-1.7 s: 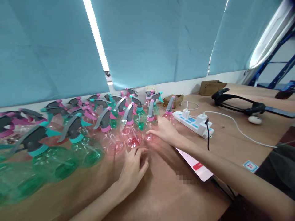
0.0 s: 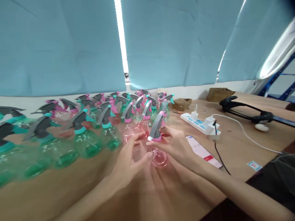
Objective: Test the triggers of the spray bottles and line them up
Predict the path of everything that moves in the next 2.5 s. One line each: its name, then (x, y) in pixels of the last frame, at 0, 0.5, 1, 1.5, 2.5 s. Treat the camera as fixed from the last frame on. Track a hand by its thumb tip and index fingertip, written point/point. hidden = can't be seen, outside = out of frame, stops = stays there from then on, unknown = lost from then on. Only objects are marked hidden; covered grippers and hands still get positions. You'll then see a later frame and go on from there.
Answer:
pink spray bottle with grey trigger: (158, 145) (94, 182) (90, 183) (92, 181) (95, 177)
left hand: (149, 152)/(147, 136) (107, 165)/(109, 152) (99, 166)/(107, 154) (101, 163)/(106, 159) (103, 164)/(103, 162)
right hand: (151, 142)/(156, 137) (89, 186)/(101, 177) (136, 174)/(134, 156) (136, 179)/(131, 154) (137, 173)/(133, 155)

